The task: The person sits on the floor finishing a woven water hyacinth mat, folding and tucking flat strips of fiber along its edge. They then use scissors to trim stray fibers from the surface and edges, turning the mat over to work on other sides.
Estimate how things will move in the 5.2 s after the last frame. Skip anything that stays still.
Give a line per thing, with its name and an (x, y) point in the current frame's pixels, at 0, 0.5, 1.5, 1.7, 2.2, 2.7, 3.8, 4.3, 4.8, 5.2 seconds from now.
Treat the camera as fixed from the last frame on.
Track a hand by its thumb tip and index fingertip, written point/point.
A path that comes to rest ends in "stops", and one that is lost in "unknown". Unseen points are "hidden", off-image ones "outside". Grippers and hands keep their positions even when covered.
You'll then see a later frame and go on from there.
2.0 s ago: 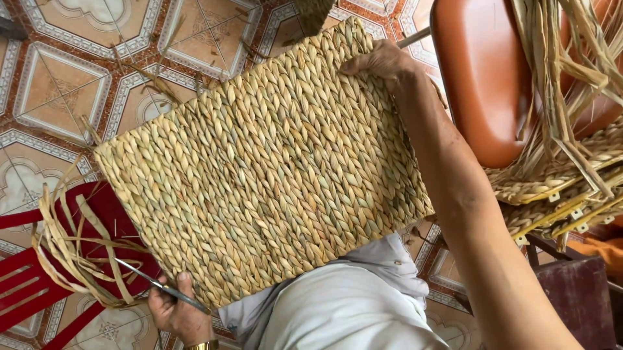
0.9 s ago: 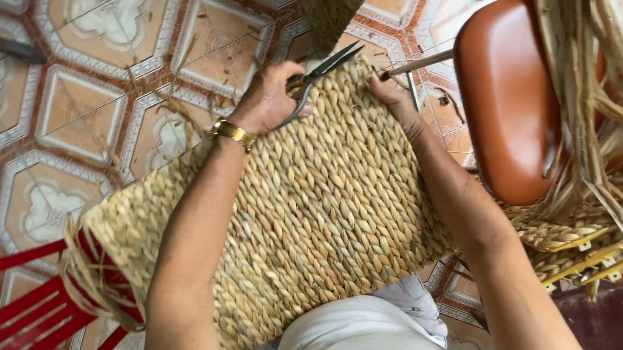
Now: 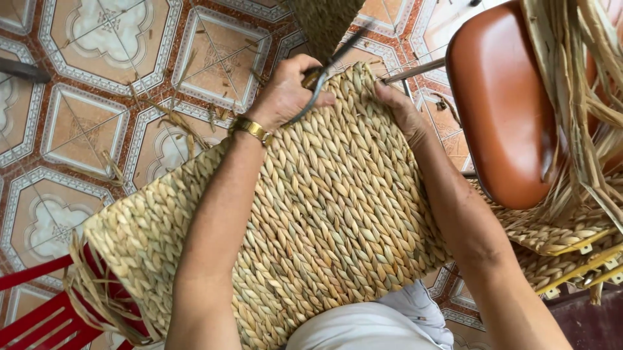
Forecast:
woven water hyacinth mat: (282, 214) (279, 210) (283, 210) (283, 210) (283, 210) (284, 209) (288, 180) (284, 188) (268, 160) (231, 173)
metal scissors: (324, 73) (325, 50) (307, 90) (313, 97) (318, 91) (315, 87) (33, 194) (109, 276) (24, 298) outside
left hand: (336, 102)/(326, 74) (336, 89)/(329, 64) (278, 108)/(282, 94) (284, 104)/(282, 93) (294, 104)/(290, 72) (285, 89)/(283, 75) (95, 215)/(69, 209) (138, 265)/(120, 264) (74, 281)/(49, 282) (42, 302)/(23, 303)
right hand: (375, 87)/(361, 86) (374, 69)/(356, 66) (368, 70)/(363, 62) (367, 71)/(361, 61) (369, 72)/(362, 58) (370, 69)/(361, 56) (392, 104)/(394, 90) (404, 99)/(416, 95) unknown

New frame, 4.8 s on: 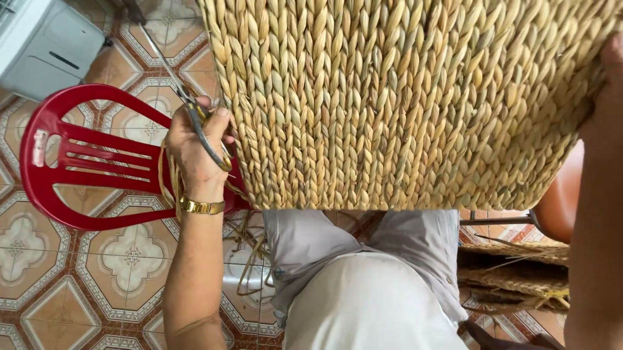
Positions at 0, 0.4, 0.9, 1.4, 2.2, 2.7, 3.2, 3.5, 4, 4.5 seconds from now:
woven water hyacinth mat: (399, 87) (380, 75) (368, 141) (356, 153) (371, 152) (370, 152) (352, 157) (350, 153) (367, 147) (365, 148)
metal scissors: (190, 102) (166, 106) (207, 135) (212, 161) (233, 167) (232, 158) (272, 161) (378, 201) (381, 184) (378, 185)
left hand: (221, 111)/(206, 102) (200, 110)/(188, 105) (233, 154)/(221, 137) (237, 172)/(225, 161) (252, 171)/(244, 164) (252, 162)/(242, 157) (270, 170)/(263, 156) (361, 196)/(367, 185) (359, 191)/(373, 171) (383, 199)/(375, 183)

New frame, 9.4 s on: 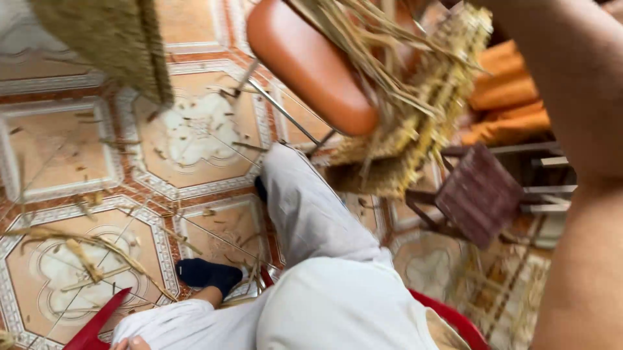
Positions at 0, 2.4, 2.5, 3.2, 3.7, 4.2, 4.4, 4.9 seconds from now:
woven mat with yellow edge: hidden (437, 46) (278, 78) (108, 289) (132, 311) (151, 319) (145, 332) (140, 332)

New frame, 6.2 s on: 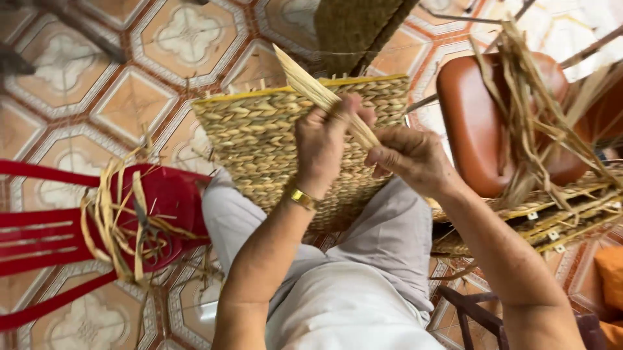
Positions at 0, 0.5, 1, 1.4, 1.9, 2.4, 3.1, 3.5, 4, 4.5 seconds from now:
woven mat with yellow edge: (297, 151) (297, 151) (287, 139) (294, 142) (310, 149) (315, 141) (296, 136) (291, 141) (301, 136) (304, 133)
flat dried fiber strip: (336, 107) (175, 153) (229, 158) (272, 163) (324, 84) (335, 73) (349, 117) (367, 116) (373, 105) (369, 104)
left hand: (348, 103)/(360, 103) (26, 48)/(48, 48) unknown
right hand: (375, 155)/(368, 150) (338, 233)/(331, 237) (392, 58)/(380, 51) (382, 88)/(378, 80) (379, 95)/(377, 91) (379, 94)/(378, 89) (378, 99)/(376, 92) (376, 102)/(378, 99) (391, 81)/(378, 88) (404, 72)/(389, 83)

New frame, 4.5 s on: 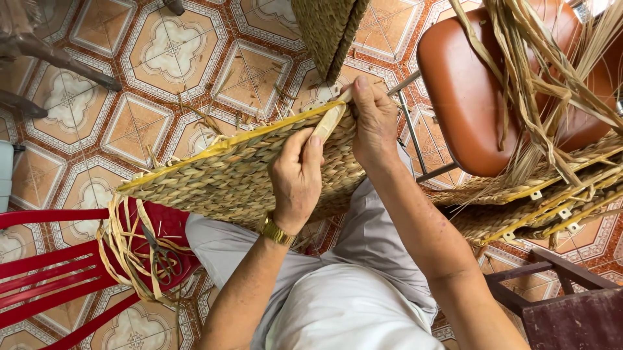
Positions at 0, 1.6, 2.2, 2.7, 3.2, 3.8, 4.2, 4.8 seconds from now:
woven mat with yellow edge: (253, 175) (265, 189) (270, 185) (265, 186) (271, 189) stops
flat dried fiber strip: (327, 124) (328, 62) (373, 46) (398, 51) (435, 74) (431, 65) (437, 72) (417, 50)
right hand: (362, 82)/(349, 96) (343, 140)/(343, 127) (344, 132)/(345, 124) (343, 129)/(346, 118) (338, 125)/(346, 119) (345, 123)/(351, 114) (344, 120)/(351, 110) (342, 122)/(344, 105)

